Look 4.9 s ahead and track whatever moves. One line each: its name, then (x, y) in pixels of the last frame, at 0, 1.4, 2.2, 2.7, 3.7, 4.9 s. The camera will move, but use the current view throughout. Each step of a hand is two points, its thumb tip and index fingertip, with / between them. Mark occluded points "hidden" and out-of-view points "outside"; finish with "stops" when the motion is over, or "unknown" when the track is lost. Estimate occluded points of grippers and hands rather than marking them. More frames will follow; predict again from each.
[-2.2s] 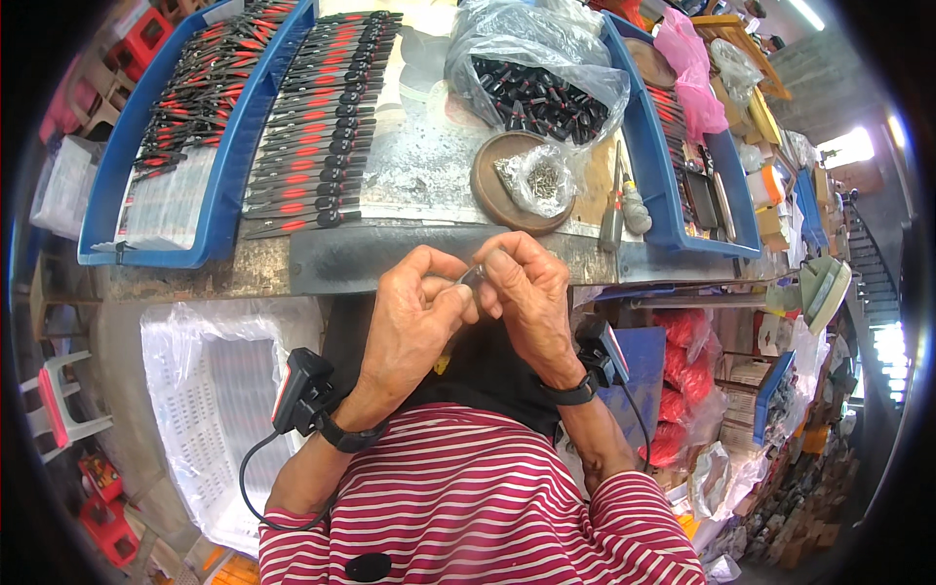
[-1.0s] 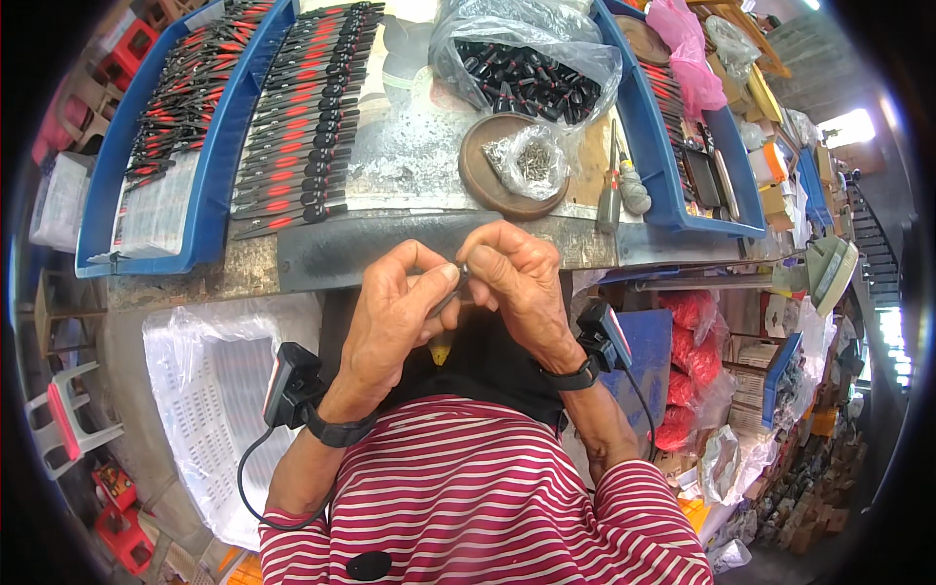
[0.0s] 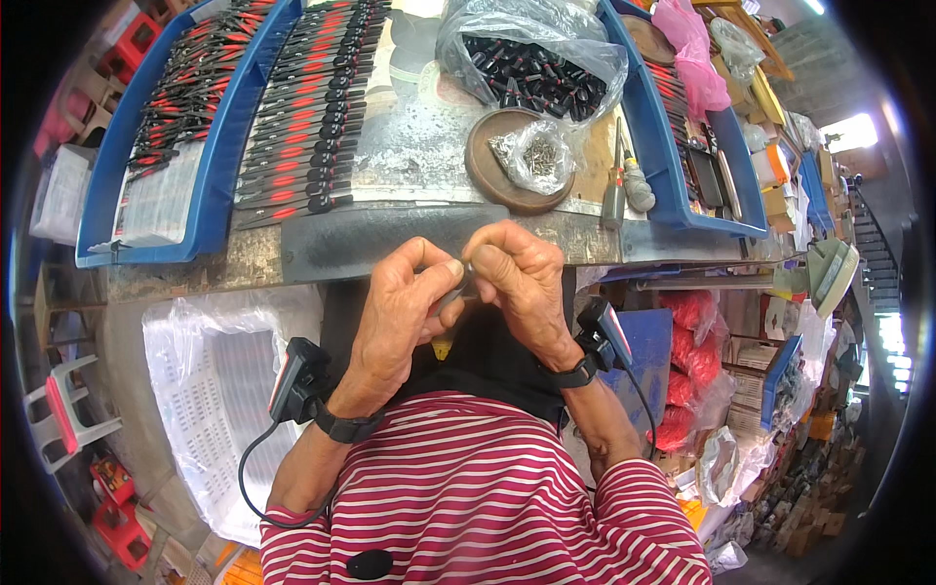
black and red drawing compass: (452, 294) (460, 260) (461, 254) (455, 261) (453, 270) (446, 293)
tiny silver screw fastener: hidden hidden (547, 167) (471, 252) (466, 257) hidden
left hand: (455, 261)/(453, 277) (451, 278)/(450, 268) (450, 276)/(450, 265) (450, 275)/(449, 268) (449, 281)/(448, 278) (450, 295)/(444, 304)

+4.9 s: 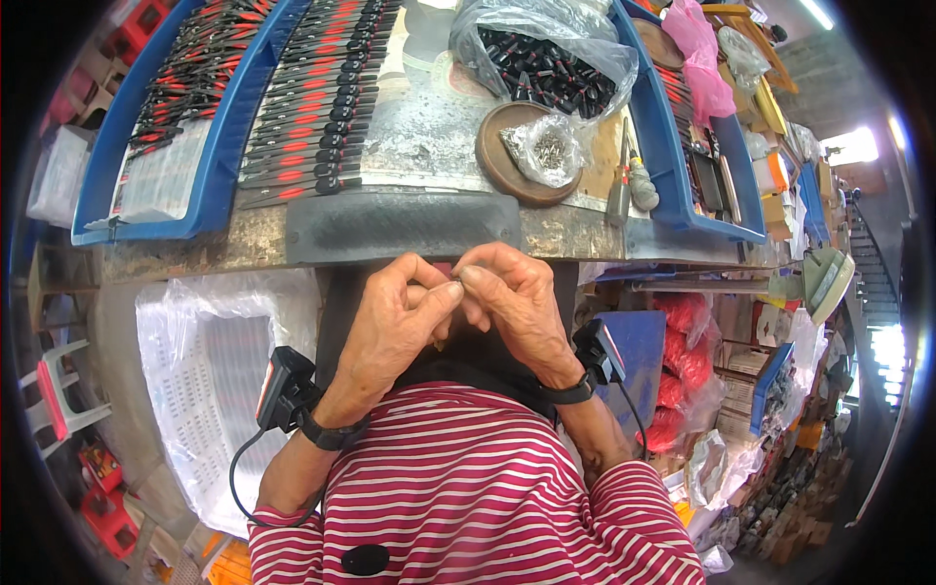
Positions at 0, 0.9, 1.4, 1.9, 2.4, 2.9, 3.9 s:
black and red drawing compass: (453, 281) (456, 294) (458, 300) (461, 305) (459, 306) (462, 314) (460, 302)
left hand: (458, 282)/(450, 292) (451, 290)/(443, 302) (451, 295)/(446, 307) (456, 304)/(452, 314) (457, 313)/(458, 309) (457, 322)/(462, 318) (445, 318)/(440, 292)
right hand: (469, 269)/(456, 274) (468, 274)/(457, 285) (466, 284)/(458, 290) (469, 292)/(462, 297) (475, 289)/(464, 293) (480, 291)/(470, 295) (476, 302)/(465, 282)

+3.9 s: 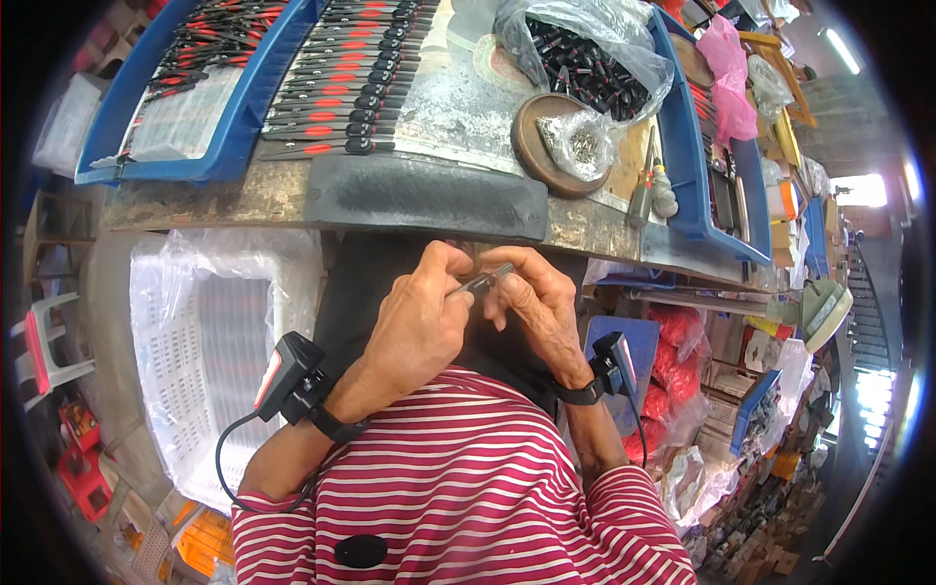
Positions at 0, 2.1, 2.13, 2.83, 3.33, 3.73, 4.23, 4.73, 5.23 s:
black and red drawing compass: (478, 282) (374, 54) (371, 53) hidden hidden hidden hidden hidden hidden
left hand: (462, 296)/(459, 270) (191, 66)/(210, 58) (191, 63)/(212, 57) (231, 59)/(243, 56) (243, 76)/(258, 63) (249, 82)/(256, 71) (232, 82)/(248, 57) (191, 70)/(193, 62) (260, 143)/(266, 130)
right hand: (496, 284)/(486, 262) (411, 29)/(411, 23) (411, 28)/(411, 22) (425, 21)/(418, 11) (457, 112)/(448, 93) (536, 193)/(530, 186) (584, 231)/(574, 221) (728, 207)/(723, 198) (696, 214)/(694, 208)

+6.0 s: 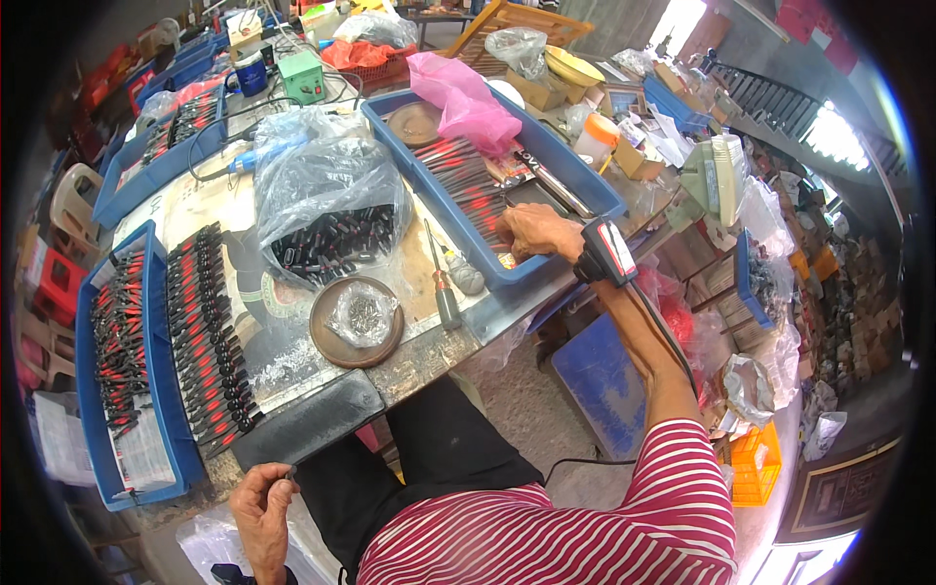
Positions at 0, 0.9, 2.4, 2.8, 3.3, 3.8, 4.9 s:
grey and red compass legs: hidden (359, 482) (377, 483) (378, 484) (378, 485) (381, 488) (400, 479)
small metal hinge piece: (290, 472) (344, 483) (358, 449) (357, 450) (359, 450) (367, 454) (392, 437)
left hand: (289, 480)/(288, 472) (347, 489)/(339, 478) (352, 460)/(353, 455) (354, 459)/(354, 457) (358, 458)/(361, 457) (362, 458)/(367, 460) (393, 466)/(398, 460)
right hand: (520, 253)/(515, 241) (377, 483)/(377, 474) (369, 472)/(352, 432) (372, 475)/(353, 436) (371, 472)/(353, 436) (377, 450)/(358, 440) (397, 429)/(383, 429)

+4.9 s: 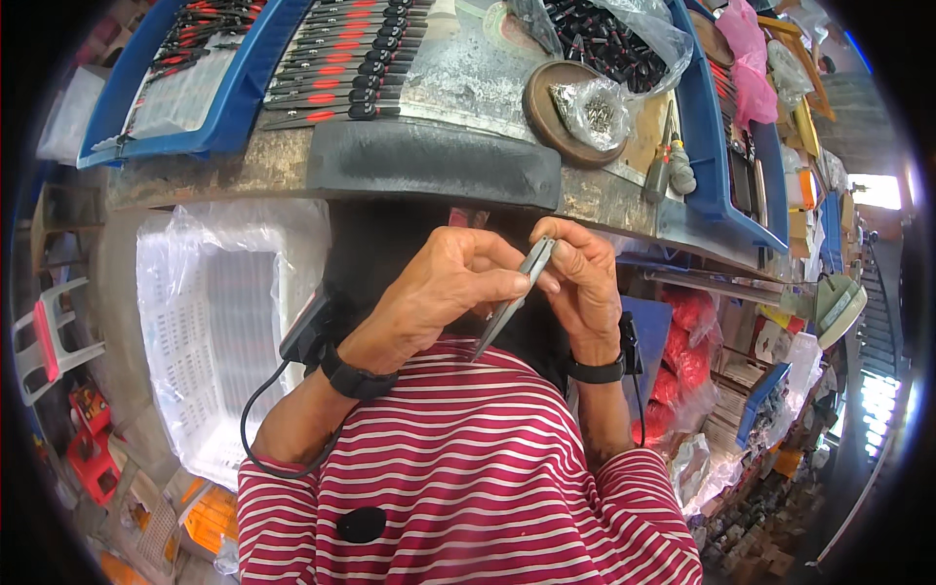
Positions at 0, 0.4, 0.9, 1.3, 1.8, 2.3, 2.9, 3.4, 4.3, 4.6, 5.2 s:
grey and red compass legs: (512, 300) (520, 308) (518, 306) (517, 305) (527, 262) (519, 263) (516, 259) (513, 257) (460, 213) (468, 213) (488, 248)
black plastic compass cap: hidden hidden hidden hidden hidden hidden hidden hidden hidden (629, 69) (532, 238)
left hand: (529, 280)/(525, 277) (535, 292)/(532, 288) (534, 292)/(530, 286) (532, 291)/(529, 287) (524, 273)/(523, 270) (514, 269)/(513, 261) (503, 272)/(499, 266) (510, 268)/(511, 241) (451, 227)/(453, 210) (459, 224)/(461, 206) (479, 266)/(483, 240)
right hand: (563, 244)/(531, 233) (566, 251)/(536, 241) (563, 250)/(534, 239) (562, 251)/(534, 240) (543, 253)/(527, 246) (531, 259)/(522, 248) (538, 250)/(520, 264) (526, 236)/(528, 266) (613, 85)/(611, 78) (629, 75)/(635, 69) (536, 245)/(543, 222)

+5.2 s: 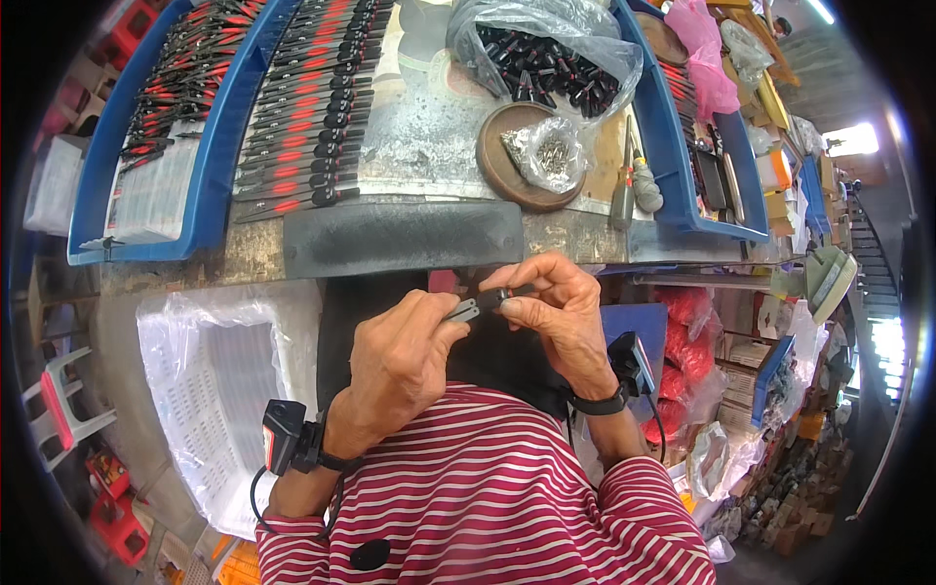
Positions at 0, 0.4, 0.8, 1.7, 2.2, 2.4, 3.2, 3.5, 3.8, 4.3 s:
grey and red compass legs: (461, 312) (460, 316) (456, 322) (444, 386) (450, 407) (451, 410) hidden hidden hidden (451, 367)
black plastic compass cap: (500, 295) (498, 302) (488, 312) (460, 381) (462, 403) (463, 406) (469, 407) (470, 403) (468, 396) (469, 364)
left hand: (455, 329)/(454, 307) (460, 332)/(456, 312) (461, 336)/(455, 317) (445, 394)/(444, 374) (452, 413)/(450, 398) (450, 417)/(447, 405) (455, 414)/(457, 404) (453, 414)/(451, 407) (450, 411)/(448, 401) (456, 374)/(457, 358)
right hand: (505, 303)/(510, 278) (509, 308)/(515, 285) (499, 318)/(503, 298) (467, 393)/(460, 372) (460, 414)/(462, 394) (461, 417)/(465, 400) (467, 414)/(473, 402) (469, 409)/(471, 398) (468, 405)/(464, 392) (488, 367)/(483, 346)

